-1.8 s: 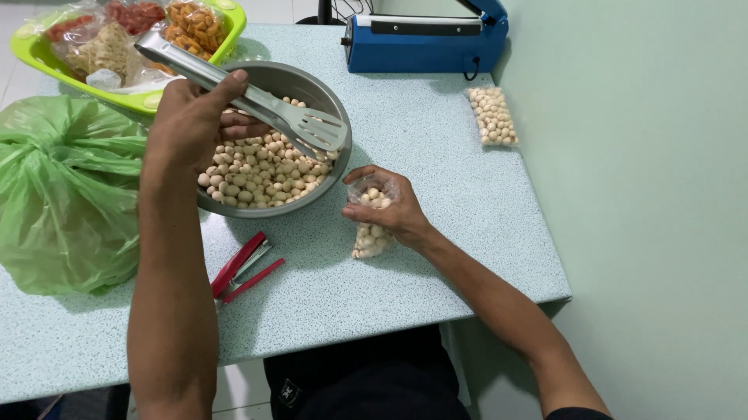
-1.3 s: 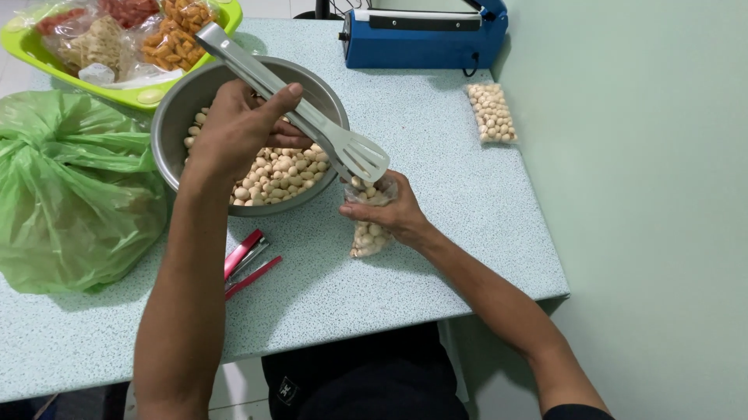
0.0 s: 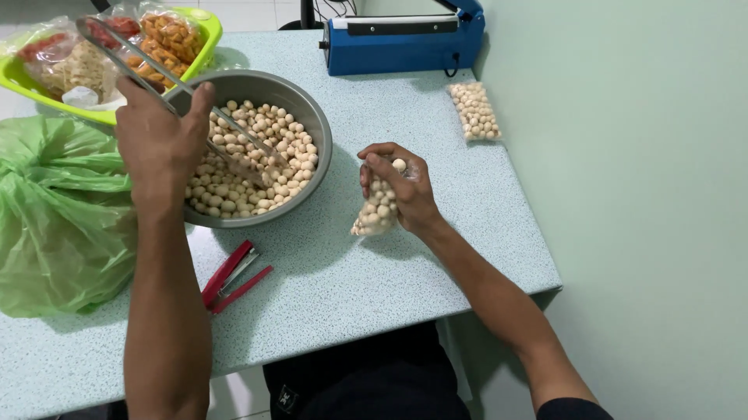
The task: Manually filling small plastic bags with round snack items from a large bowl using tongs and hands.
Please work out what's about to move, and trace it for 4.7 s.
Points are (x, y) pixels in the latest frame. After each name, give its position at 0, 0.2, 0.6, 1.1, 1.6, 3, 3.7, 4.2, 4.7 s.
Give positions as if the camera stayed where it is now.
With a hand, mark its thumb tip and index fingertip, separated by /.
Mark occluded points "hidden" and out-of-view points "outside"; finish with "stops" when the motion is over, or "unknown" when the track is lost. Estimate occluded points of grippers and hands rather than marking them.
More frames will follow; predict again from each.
metal tongs: (187, 105) (200, 116) (205, 112) (195, 111) stops
small clear plastic bag of round snacks: (382, 198) (384, 196) (398, 183) (420, 166) (406, 166) (409, 161) (434, 170) (430, 178) (410, 175)
left hand: (211, 86)/(138, 79) (215, 97)/(156, 106) (212, 99)/(150, 117) (426, 230)/(388, 172) (390, 212)/(396, 195) (389, 202)/(402, 202) (399, 227)/(401, 235) (408, 240)/(402, 248) (418, 227)/(380, 184)
right hand: (369, 162)/(363, 160) (376, 153)/(364, 156) (395, 139)/(385, 140) (448, 105)/(425, 106) (415, 166)/(402, 102) (405, 154)/(399, 123) (446, 124)/(433, 127) (441, 131)/(427, 134) (418, 132)/(405, 133)

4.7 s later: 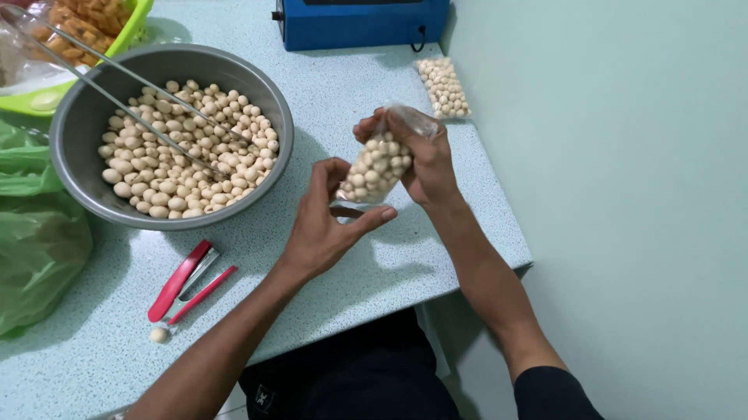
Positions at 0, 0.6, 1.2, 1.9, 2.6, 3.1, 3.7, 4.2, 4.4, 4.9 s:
small clear plastic bag of round snacks: (382, 159) (364, 164) (367, 160) (362, 144) (370, 139) (370, 138) (369, 141) (371, 140) (369, 143) (368, 146)
left hand: (394, 214)/(351, 170) (374, 213)/(368, 179) (377, 217)/(367, 178) (361, 197)/(361, 178) (363, 190)/(361, 212) (353, 193)/(356, 192) (365, 197)/(357, 189) (351, 187)/(355, 195) (358, 189)/(351, 179) (337, 180)/(348, 173)
right hand: (389, 111)/(375, 112) (401, 118)/(374, 132) (409, 108)/(381, 127) (346, 175)/(337, 124) (351, 157)/(350, 115) (343, 169)/(346, 117) (338, 163)/(345, 115) (342, 159)/(350, 120) (341, 162)/(351, 121) (339, 163)/(349, 127)

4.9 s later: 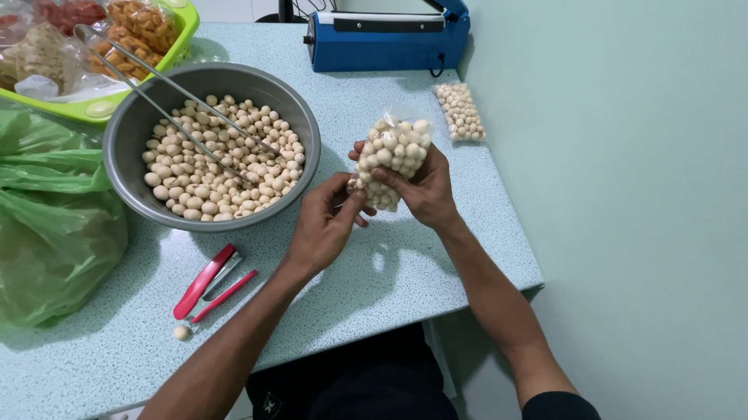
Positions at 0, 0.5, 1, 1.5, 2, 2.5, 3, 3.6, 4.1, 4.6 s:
small clear plastic bag of round snacks: (392, 161) (393, 157) (387, 164) (383, 166) (375, 170) (373, 173) (375, 182) (375, 198) (373, 200) (372, 204)
left hand: (360, 192)/(370, 186) (377, 197)/(370, 190) (364, 188)/(365, 184) (370, 200)/(367, 181) (386, 212)/(379, 197) (384, 212)/(382, 206) (380, 220)/(381, 203) (379, 223)/(376, 212) (386, 225)/(381, 226) (385, 226)/(379, 229)
right hand: (364, 176)/(375, 143) (369, 169)/(377, 139) (376, 178)/(382, 150) (374, 180)/(379, 154) (355, 183)/(357, 150) (366, 188)/(368, 159) (353, 203)/(353, 158) (374, 170)/(358, 171) (373, 165)/(357, 172) (364, 170)/(351, 176)

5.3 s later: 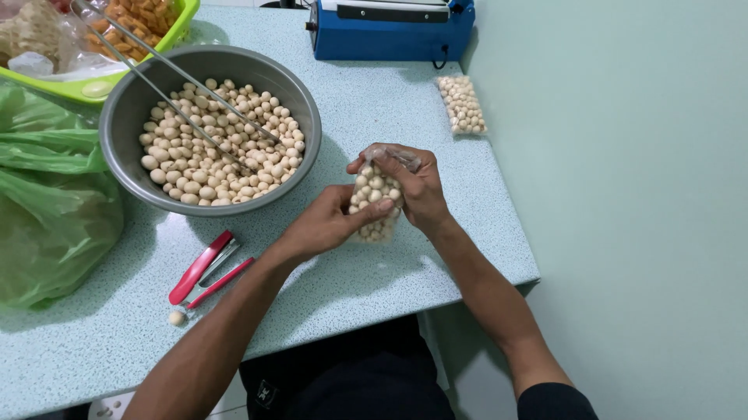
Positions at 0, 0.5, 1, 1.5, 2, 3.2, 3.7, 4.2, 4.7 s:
small clear plastic bag of round snacks: (378, 197) (376, 203) (369, 199) (372, 205) (368, 205) (356, 213) (358, 216) (358, 225) (373, 219)
left hand: (390, 205)/(385, 215) (383, 218)/(382, 213) (376, 215)/(377, 210) (382, 217)/(381, 216) (377, 215)/(378, 207) (383, 216)/(382, 198) (388, 207)/(387, 200) (373, 198)/(382, 221) (388, 233)/(382, 212)
right hand: (374, 152)/(360, 158) (374, 158)/(360, 162) (366, 166)/(354, 170) (371, 159)/(356, 164) (371, 158)/(355, 164) (352, 176)/(338, 176) (358, 176)/(331, 176) (358, 180)/(341, 180) (364, 183)/(373, 183)

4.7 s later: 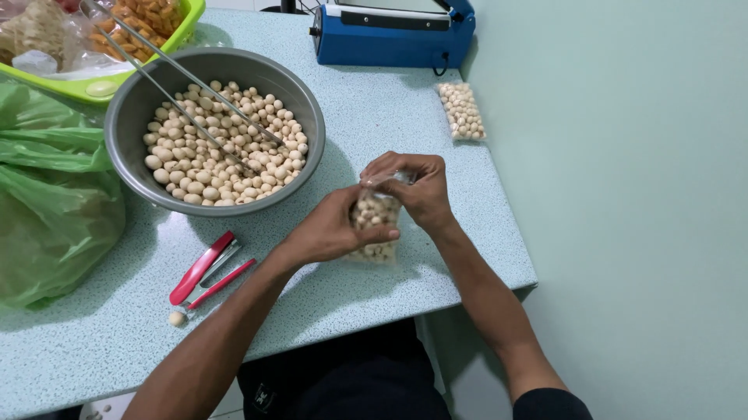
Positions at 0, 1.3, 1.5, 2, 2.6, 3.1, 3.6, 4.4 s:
small clear plastic bag of round snacks: (376, 220) (395, 201) (395, 200) (392, 203) (405, 213) stops
left hand: (391, 234)/(385, 214) (399, 263)/(398, 203) (405, 246)/(396, 185) (405, 258)/(401, 185) (407, 220)/(402, 187) (376, 185)/(404, 186) (381, 192)/(396, 181) (362, 174)/(398, 176)
right hand: (368, 185)/(376, 184) (404, 144)/(391, 140) (401, 147)/(388, 143) (402, 147)/(389, 146) (412, 139)/(397, 137) (409, 136)/(397, 135) (416, 137)/(403, 133) (411, 142)/(398, 137)

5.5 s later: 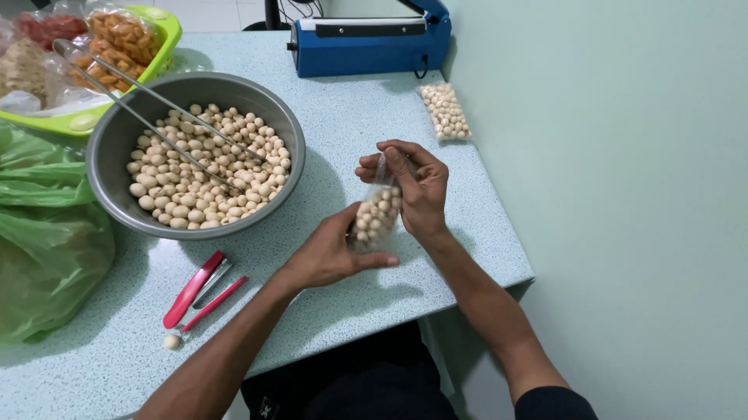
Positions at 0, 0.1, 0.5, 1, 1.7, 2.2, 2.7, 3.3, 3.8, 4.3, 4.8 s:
metal tongs: (153, 113) (153, 113) (153, 113) (153, 113) (153, 113) (153, 113) (153, 113) (153, 113) (153, 113) (153, 113) (197, 130)
small clear plastic bag of round snacks: (379, 211) (377, 206) (357, 206) (369, 211) (356, 188) (357, 191) (352, 200) (350, 200) stops
left hand: (394, 266)/(384, 206) (382, 248)/(381, 212) (376, 238)/(368, 219) (382, 248)/(368, 225) (364, 230)/(352, 202) (354, 221)/(332, 193) (363, 196)/(351, 168) (340, 219)/(334, 200) (365, 175)/(330, 158) (322, 140)/(326, 135) (189, 146)/(199, 125)
right hand: (392, 149)/(380, 145) (392, 149)/(382, 134) (365, 173)/(337, 177) (382, 168)/(337, 170) (321, 220)/(327, 186) (332, 217)/(335, 192) (327, 225)/(331, 207) (327, 230)/(326, 206) (324, 232)/(329, 210) (313, 237)/(323, 229) (323, 239)/(317, 206)

